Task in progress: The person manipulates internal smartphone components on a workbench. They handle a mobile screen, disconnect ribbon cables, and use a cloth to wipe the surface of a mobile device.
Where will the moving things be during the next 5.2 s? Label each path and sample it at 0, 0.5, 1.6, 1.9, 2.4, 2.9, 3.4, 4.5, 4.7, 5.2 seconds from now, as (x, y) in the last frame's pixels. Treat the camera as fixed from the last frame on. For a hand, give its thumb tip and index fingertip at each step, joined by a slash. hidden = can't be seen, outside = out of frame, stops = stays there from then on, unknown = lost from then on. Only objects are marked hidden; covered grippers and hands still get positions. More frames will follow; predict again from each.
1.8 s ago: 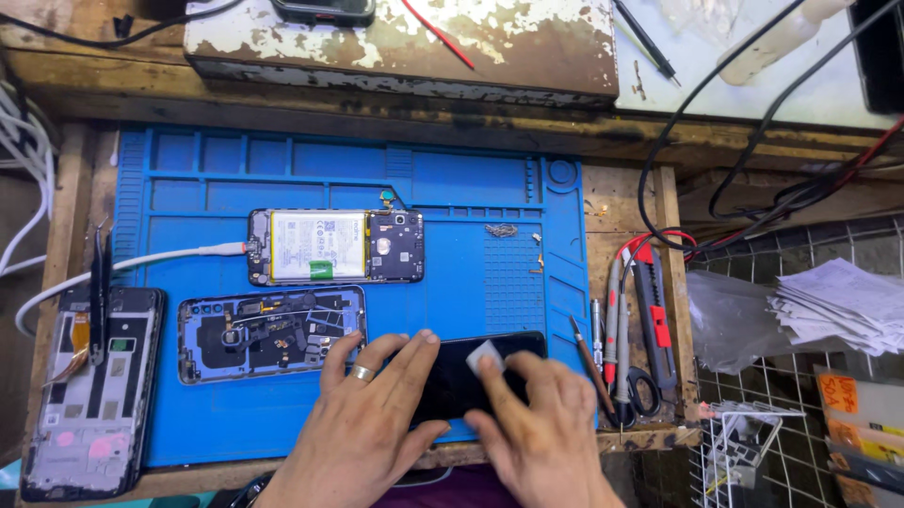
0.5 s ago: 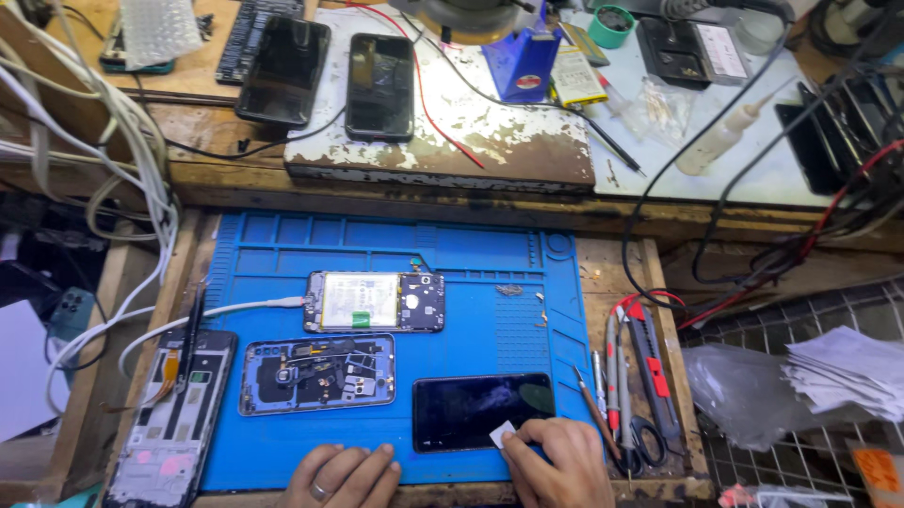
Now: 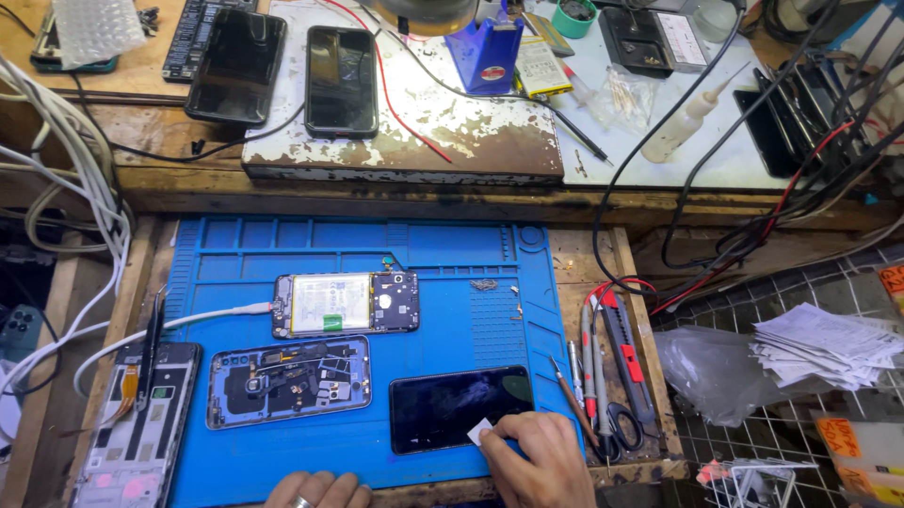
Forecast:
black smartphone: (462, 409) (462, 409) (460, 416) (460, 411) (456, 410) (459, 409) (459, 407) (460, 453) stops
small white cleaning wipe: (480, 432) (479, 435) (485, 413) (450, 422) (456, 384) (448, 404) (449, 411) (454, 465) (469, 418) (451, 457)
left hand: (367, 501)/(359, 490) (378, 503)/(355, 488) (419, 474)/(407, 393) (422, 465)/(406, 386) (422, 462)/(403, 382) (423, 463)/(402, 383) (424, 460)/(400, 379) outside/(399, 455) stops
right hand: (489, 452)/(485, 436) (488, 454)/(484, 436) (493, 434)/(488, 412) (449, 478)/(453, 419) (438, 463)/(452, 395) (439, 469)/(446, 398) (445, 473)/(455, 396) outside/(458, 462) outside/(462, 426) outside/(447, 463)

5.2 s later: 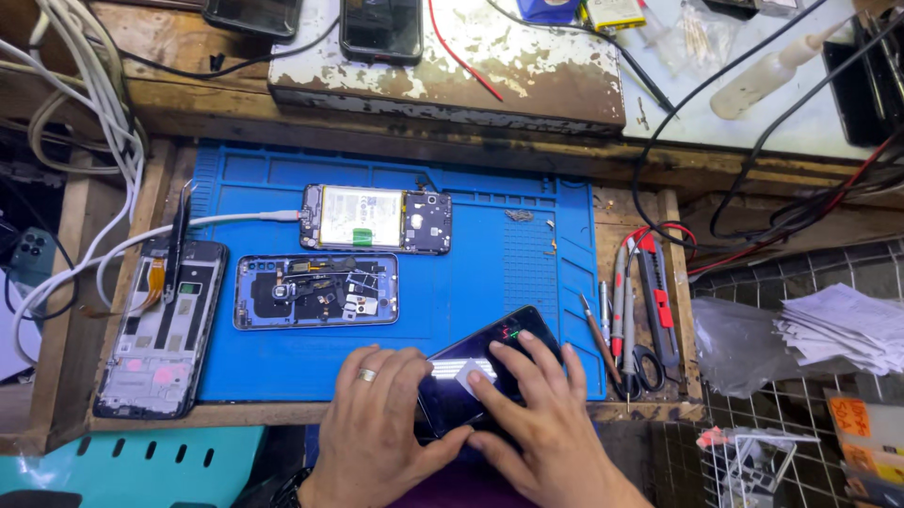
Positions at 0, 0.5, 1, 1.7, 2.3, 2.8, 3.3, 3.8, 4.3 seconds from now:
small white cleaning wipe: (475, 375) (500, 369) (489, 362) (493, 361) (489, 357) (497, 332) (501, 329) (498, 331) (504, 320)
right hand: (477, 442)/(472, 380) (515, 380)/(514, 362) (481, 417)/(484, 357) (476, 422)/(493, 343) (474, 427)/(496, 342) (473, 426)/(496, 345) (475, 405)/(504, 326) (481, 396)/(509, 319) (481, 400)/(510, 324)

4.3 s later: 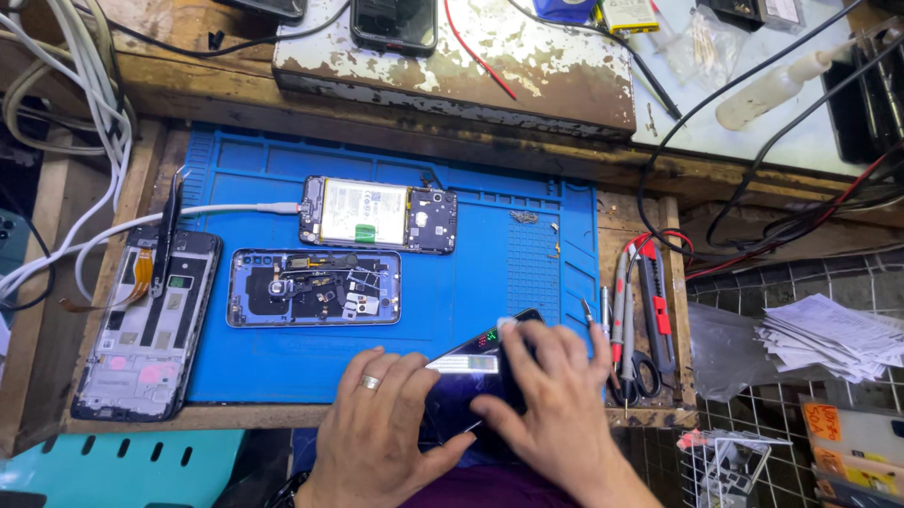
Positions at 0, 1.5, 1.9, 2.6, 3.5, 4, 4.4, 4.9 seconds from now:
small white cleaning wipe: (506, 326) (489, 354) (496, 349) (484, 348) (456, 369) (438, 396) (448, 374) (435, 392)
right hand: (481, 406)/(512, 330) (476, 440)/(493, 360) (482, 436)/(494, 365) (476, 441)/(483, 367) (453, 450)/(455, 373) (448, 453)/(450, 371) (447, 453)/(448, 373) (441, 457)/(444, 376)

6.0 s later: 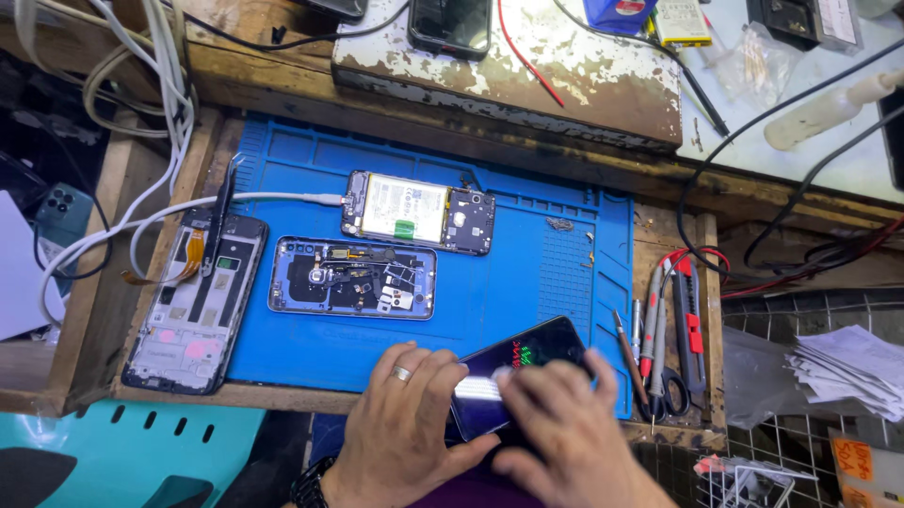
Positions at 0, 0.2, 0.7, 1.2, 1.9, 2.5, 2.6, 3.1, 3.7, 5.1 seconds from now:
small white cleaning wipe: (503, 377) (522, 343) (506, 380) (505, 384) (507, 336) (505, 372) (510, 386) (511, 388) (523, 348) (507, 354)
right hand: (499, 443)/(507, 364) (502, 441)/(509, 364) (504, 451)/(509, 376) (499, 459)/(507, 384) (495, 411)/(508, 341) (490, 441)/(505, 366) (494, 454)/(508, 378) (497, 456)/(510, 380) (515, 416)/(531, 350) (507, 406)/(513, 362)

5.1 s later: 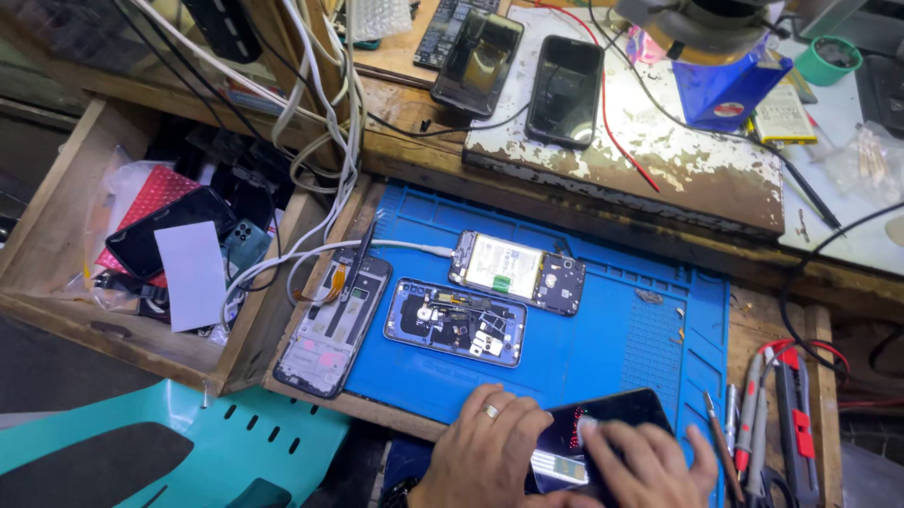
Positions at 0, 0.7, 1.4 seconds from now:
small white cleaning wipe: (588, 426) (607, 411) (586, 434)
right hand: (585, 481)/(593, 434) (578, 504)/(602, 428) outside/(593, 433)

